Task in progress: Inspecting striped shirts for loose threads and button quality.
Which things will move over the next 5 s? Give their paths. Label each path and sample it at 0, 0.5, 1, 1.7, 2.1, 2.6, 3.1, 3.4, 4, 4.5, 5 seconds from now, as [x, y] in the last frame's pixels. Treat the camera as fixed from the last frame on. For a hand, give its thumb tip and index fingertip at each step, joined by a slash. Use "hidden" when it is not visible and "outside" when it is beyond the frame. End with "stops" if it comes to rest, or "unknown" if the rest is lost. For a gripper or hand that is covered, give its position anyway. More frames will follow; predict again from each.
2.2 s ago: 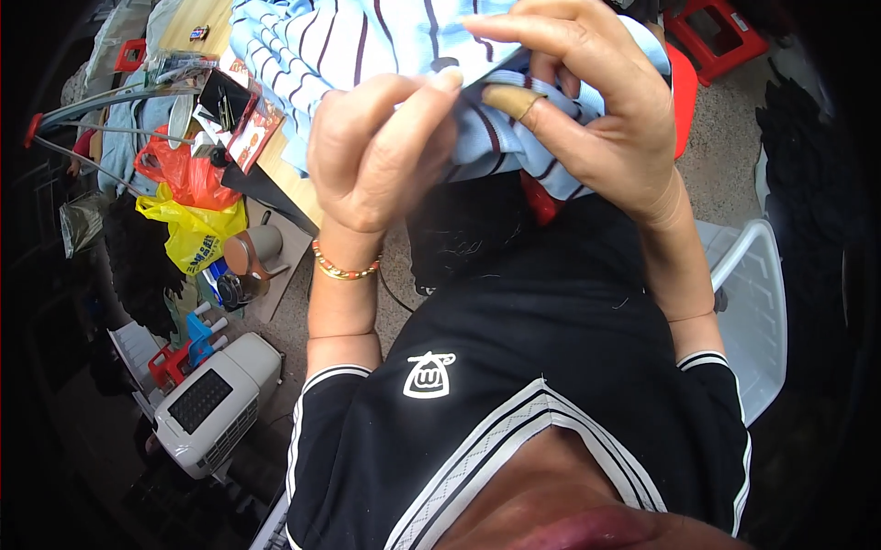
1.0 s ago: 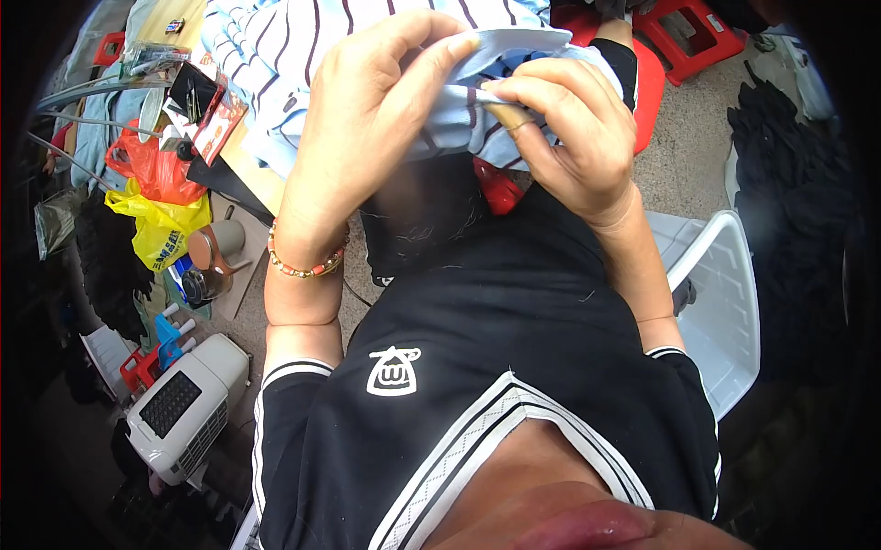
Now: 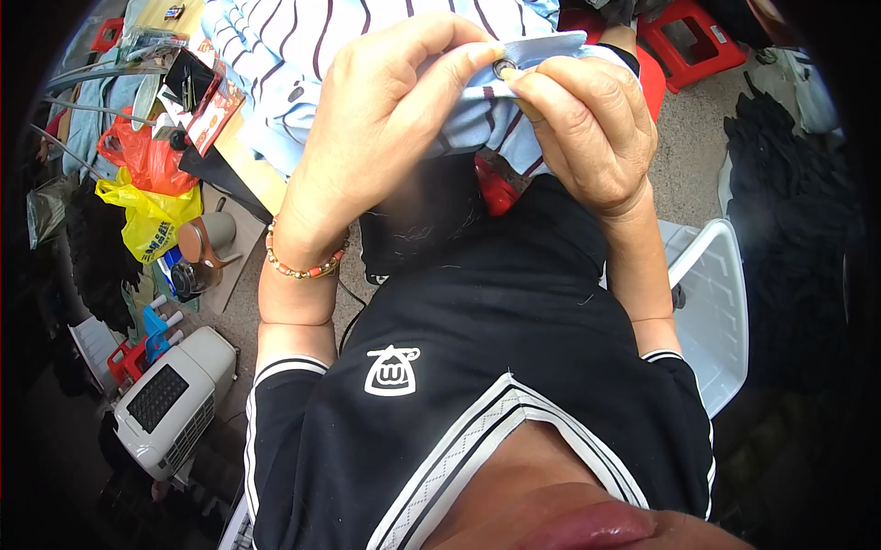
light blue striped shirt: [319, 39] [312, 41] [341, 19] [350, 26] [351, 26] [364, 23] [368, 11] outside outside [394, 2] [402, 13]
left hand: [480, 58]/[480, 54] [490, 80]/[485, 50] [475, 81]/[475, 45] [465, 88]/[477, 63] [461, 84]/[477, 63] [462, 77]/[475, 60] [472, 82]/[492, 60] [524, 72]/[516, 30] [532, 51]/[519, 45] [539, 51]/[521, 49] [557, 64]/[542, 58]
right hand: [527, 103]/[520, 74] [526, 81]/[516, 58] [525, 73]/[503, 36] [504, 93]/[512, 57] [500, 95]/[511, 66] [500, 96]/[510, 56] [530, 96]/[545, 39] [554, 124]/[574, 87] [534, 124]/[539, 102] [554, 131]/[561, 110] [573, 119]/[576, 104]

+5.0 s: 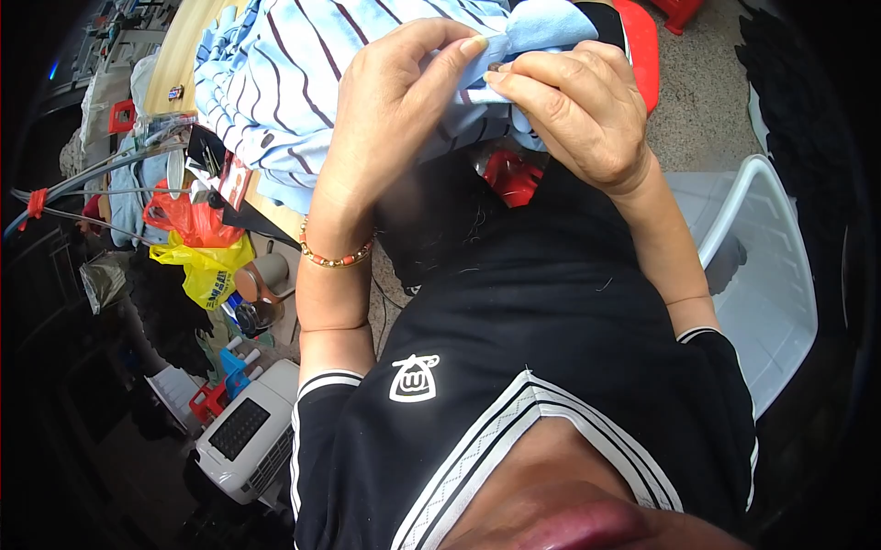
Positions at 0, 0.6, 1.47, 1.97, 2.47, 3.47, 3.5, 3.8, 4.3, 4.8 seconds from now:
light blue striped shirt: [319, 66] [316, 73] [367, 16] [325, 84] [319, 78] [322, 88] [322, 87] [326, 86] [324, 80] [326, 77]
left hand: [474, 48]/[469, 46] [478, 44]/[477, 46] [448, 68]/[450, 44] [477, 94]/[481, 73] [469, 88]/[479, 70] [464, 85]/[473, 66] [459, 83]/[474, 65] [465, 82]/[471, 64] [468, 77]/[472, 56] [463, 76]/[461, 60]
right hand: [516, 93]/[504, 78] [529, 79]/[511, 59] [487, 78]/[472, 30] [503, 95]/[505, 59] [502, 86]/[503, 54] [498, 88]/[504, 51] [495, 87]/[502, 51] [511, 84]/[503, 49] [513, 73]/[507, 40] [508, 76]/[502, 46]

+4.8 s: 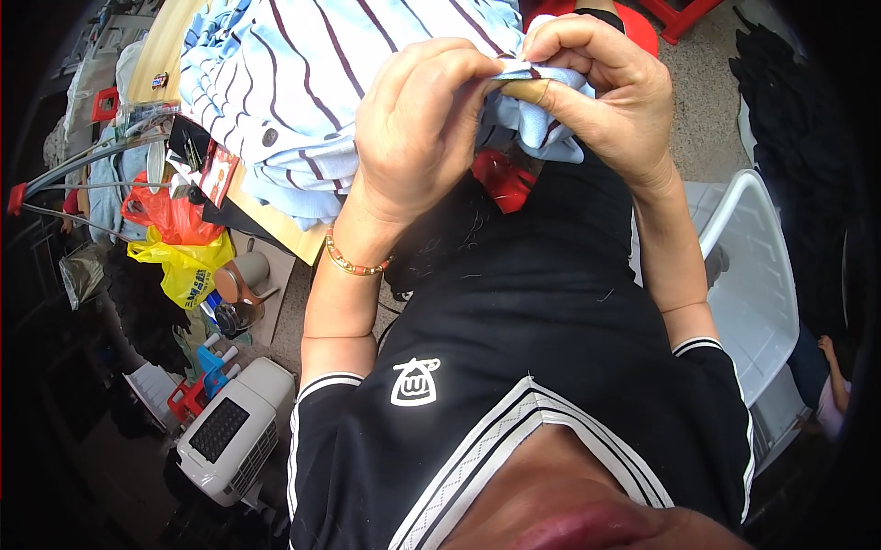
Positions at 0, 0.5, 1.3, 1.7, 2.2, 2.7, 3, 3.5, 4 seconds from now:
light blue striped shirt: [333, 66] [339, 59] [328, 55] [334, 64] [343, 67] [344, 63] [337, 64] [343, 72] [377, 67]
left hand: [483, 78]/[488, 62] [479, 72]/[480, 60] [469, 80]/[483, 73] [472, 81]/[491, 72] [481, 89]/[504, 81] [487, 86]/[494, 66] [495, 88]/[496, 63] [502, 93]/[500, 81] [491, 188]/[498, 155]
right hand: [528, 82]/[527, 50] [514, 79]/[516, 44] [524, 91]/[529, 67] [529, 89]/[525, 54] [534, 79]/[514, 53] [531, 72]/[527, 44] [529, 84]/[535, 55] [533, 96]/[534, 77] [573, 109]/[562, 72]

